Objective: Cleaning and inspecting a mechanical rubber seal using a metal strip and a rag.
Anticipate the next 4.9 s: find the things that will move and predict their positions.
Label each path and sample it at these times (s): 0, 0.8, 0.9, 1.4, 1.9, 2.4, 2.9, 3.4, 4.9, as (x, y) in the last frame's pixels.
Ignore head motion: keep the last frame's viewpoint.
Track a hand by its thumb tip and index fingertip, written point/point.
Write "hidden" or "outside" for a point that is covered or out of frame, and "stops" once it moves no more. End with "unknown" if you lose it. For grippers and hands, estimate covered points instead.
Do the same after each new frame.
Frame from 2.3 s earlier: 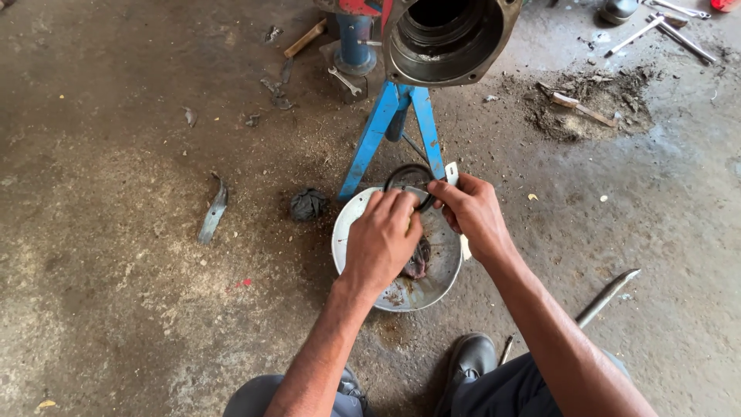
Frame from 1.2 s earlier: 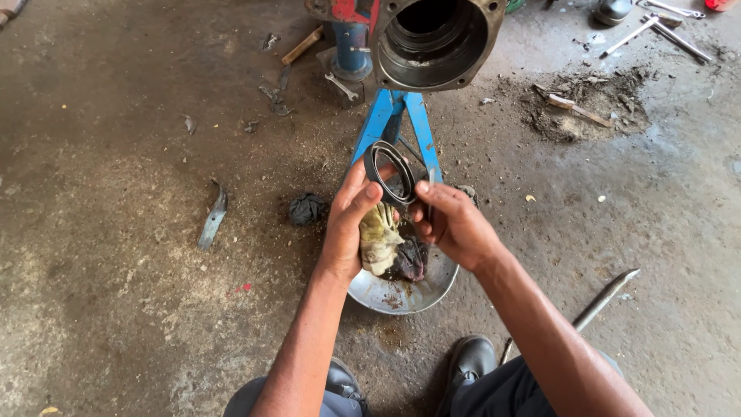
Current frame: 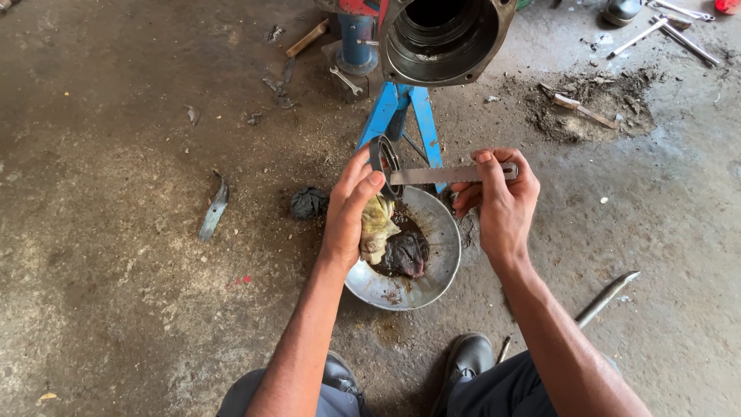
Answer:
black rubber seal ring: (387, 168) (398, 176) (399, 176) (392, 185) (395, 200) (397, 208) (402, 211) (406, 213) (397, 198)
dirty yellow rag: (377, 228) (387, 235) (387, 235) (385, 241) (383, 248) (383, 253) (385, 254) (384, 253) (369, 247)
left hand: (377, 176)/(376, 142) (389, 185)/(390, 152) (384, 180)/(390, 149) (355, 166)/(412, 175) (360, 169)/(430, 197) (365, 171)/(433, 207) (375, 170)/(438, 211) (387, 173)/(426, 213) (389, 197)/(404, 167)
right hand: (488, 155)/(478, 157) (497, 157)/(488, 150) (500, 157)/(490, 150) (500, 159)/(492, 152) (499, 163)/(487, 153) (496, 159)/(484, 156) (456, 169)/(449, 161) (457, 170)/(446, 168) (455, 171)/(450, 167)

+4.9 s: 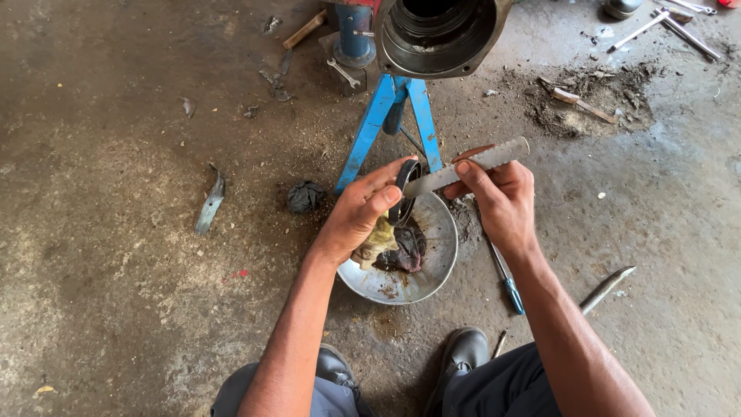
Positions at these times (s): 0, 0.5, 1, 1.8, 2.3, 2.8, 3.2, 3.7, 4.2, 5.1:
black rubber seal ring: (404, 192) (401, 191) (402, 183) (408, 192) (402, 193) (404, 180) (402, 167) (390, 165) (400, 179) (410, 186)
flat serrated metal strip: (465, 168) (456, 173) (468, 169) (476, 173) (459, 177) (450, 181) (469, 170) (481, 166) (484, 165) (490, 165)
dirty yellow rag: (375, 242) (374, 241) (375, 236) (370, 242) (372, 239) (374, 233) (377, 227) (376, 221) (376, 228) (384, 235)
left hand: (397, 192)/(411, 161) (386, 189)/(406, 154) (384, 183)/(402, 145) (387, 197)/(412, 154) (373, 194)/(409, 151) (386, 189)/(398, 136) (390, 182)/(390, 130) (369, 169)/(390, 128) (389, 178)/(406, 143) (393, 182)/(406, 157)
right hand: (463, 165)/(458, 161) (465, 167)/(457, 166) (477, 164)/(468, 161) (480, 168)/(471, 165) (471, 169)/(459, 167) (462, 172)/(453, 175) (477, 163)/(468, 162) (488, 159)/(481, 154) (489, 157)/(482, 153) (496, 156)/(490, 155)

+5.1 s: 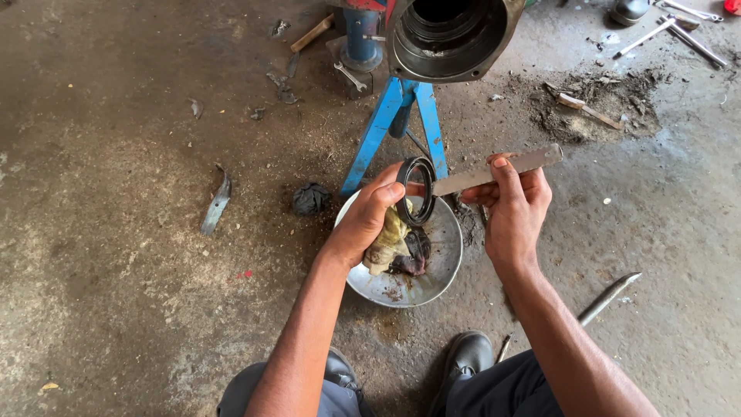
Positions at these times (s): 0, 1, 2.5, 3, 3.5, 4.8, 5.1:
black rubber seal ring: (416, 191) (417, 188) (402, 193) (398, 187) (383, 178) stops
flat serrated metal strip: (497, 170) (488, 175) (508, 171) (496, 175) (481, 186) stops
left hand: (400, 187)/(412, 161) (415, 201)/(412, 152) (369, 167)/(424, 186) (359, 160)/(421, 181) (342, 161)/(405, 173) (345, 163)/(410, 165) (345, 163)/(409, 165)
right hand: (503, 161)/(497, 160) (468, 169)/(460, 173) (489, 161)/(479, 161) (474, 170)/(469, 167) (465, 181)/(459, 177) (470, 182)/(465, 173) (463, 182)/(459, 174)

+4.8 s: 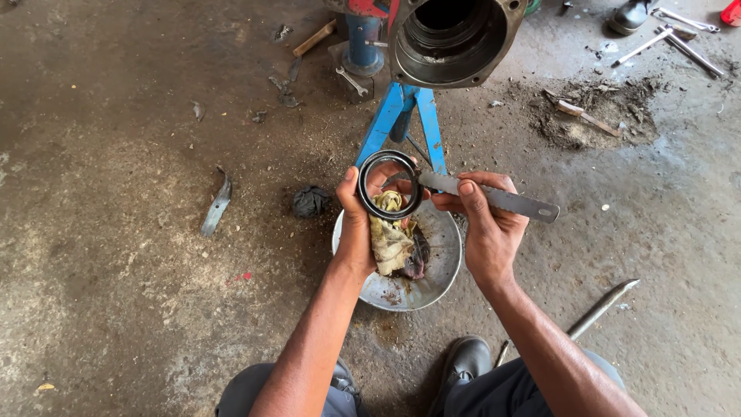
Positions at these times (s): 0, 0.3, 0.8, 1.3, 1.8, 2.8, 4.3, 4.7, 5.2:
flat serrated metal strip: (487, 196) (483, 195) (467, 207) (487, 195) (474, 207) (473, 204) (475, 205) (457, 214) (468, 206)
left hand: (345, 167)/(410, 170) (345, 167)/(409, 170) (332, 164)/(389, 162) (367, 172)/(399, 155) (352, 174)/(383, 147) (386, 185)/(389, 145) (369, 189)/(368, 150) (373, 189)/(371, 152) (385, 184)/(385, 154)
right hand: (469, 187)/(465, 178) (463, 187)/(459, 179) (447, 199)/(441, 193) (465, 185)/(464, 174) (451, 194)/(452, 190) (453, 186)/(454, 180) (454, 190)/(454, 184) (431, 199)/(434, 196) (447, 189)/(446, 187)

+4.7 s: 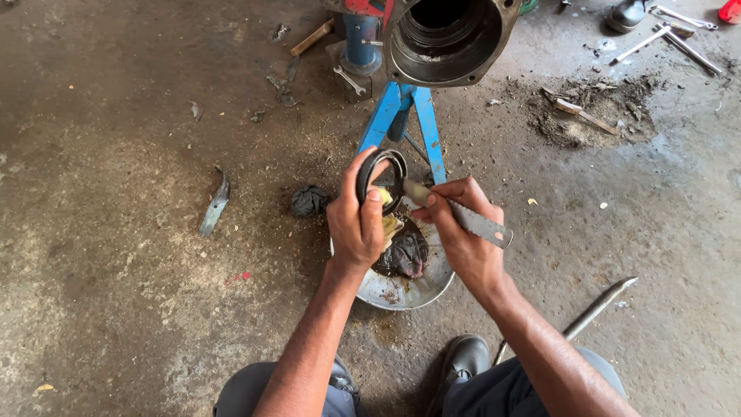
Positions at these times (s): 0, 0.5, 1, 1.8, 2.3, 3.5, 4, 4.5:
black rubber seal ring: (382, 182) (396, 184) (382, 185) (379, 181) (417, 194) (410, 170) (389, 162) (395, 165)
flat serrated metal strip: (457, 212) (468, 205) (454, 210) (486, 184) (484, 190) (506, 179) (483, 182) (483, 181)
dirty yellow rag: (391, 227) (394, 235) (391, 224) (389, 231) (419, 251) (411, 248) (407, 239) (413, 242)
left hand: (371, 188)/(370, 150) (383, 182)/(383, 152) (371, 183)/(369, 155) (352, 178)/(362, 159) (396, 195)/(398, 182) (410, 196)/(418, 191) (395, 188)/(399, 177) (402, 191)/(403, 182)
right hand: (431, 197)/(433, 194) (447, 187)/(446, 185) (431, 198)/(430, 198) (476, 169)/(471, 169) (478, 175)/(472, 175) (501, 162)/(497, 158) (481, 169)/(465, 163) (481, 170)/(466, 162)

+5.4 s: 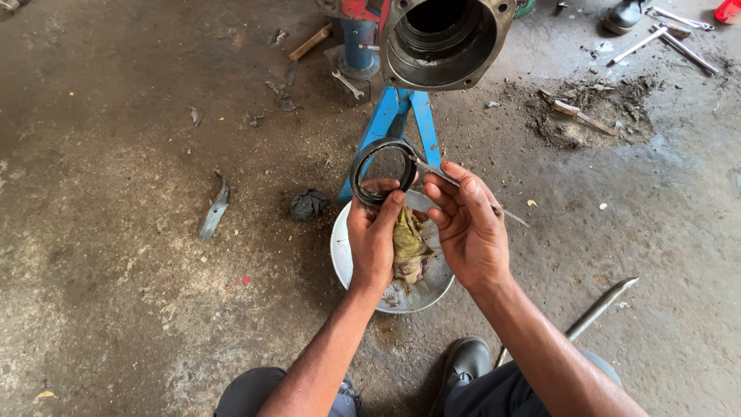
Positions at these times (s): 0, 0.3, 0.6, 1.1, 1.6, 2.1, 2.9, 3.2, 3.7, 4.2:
black rubber seal ring: (383, 171) (382, 172) (385, 177) (410, 181) (424, 189) (430, 199) (436, 209) (432, 201) (400, 175) (396, 169)
flat serrated metal strip: (470, 192) (467, 197) (466, 200) (475, 191) (490, 185) (494, 176) (500, 176) (505, 174) (504, 177) (500, 181)
dirty yellow rag: (408, 243) (409, 247) (411, 249) (419, 256) (411, 263) (405, 269) (398, 273) (400, 268) (393, 247) (396, 245)
left hand: (397, 196)/(391, 188) (403, 194)/(400, 167) (407, 196)/(405, 169) (426, 206)/(430, 183) (434, 218)/(441, 202) (436, 231)/(445, 220) (431, 240)/(446, 228) (429, 231)/(442, 224) (408, 200)/(419, 194) (407, 195)/(414, 184)
right hand: (473, 183)/(450, 167) (465, 188)/(446, 171) (462, 192)/(446, 172) (470, 184)/(459, 165) (482, 173)/(465, 164) (488, 166)/(466, 167) (492, 164)/(467, 174) (507, 157)/(479, 168) (489, 168)/(477, 153) (484, 172)/(478, 155)

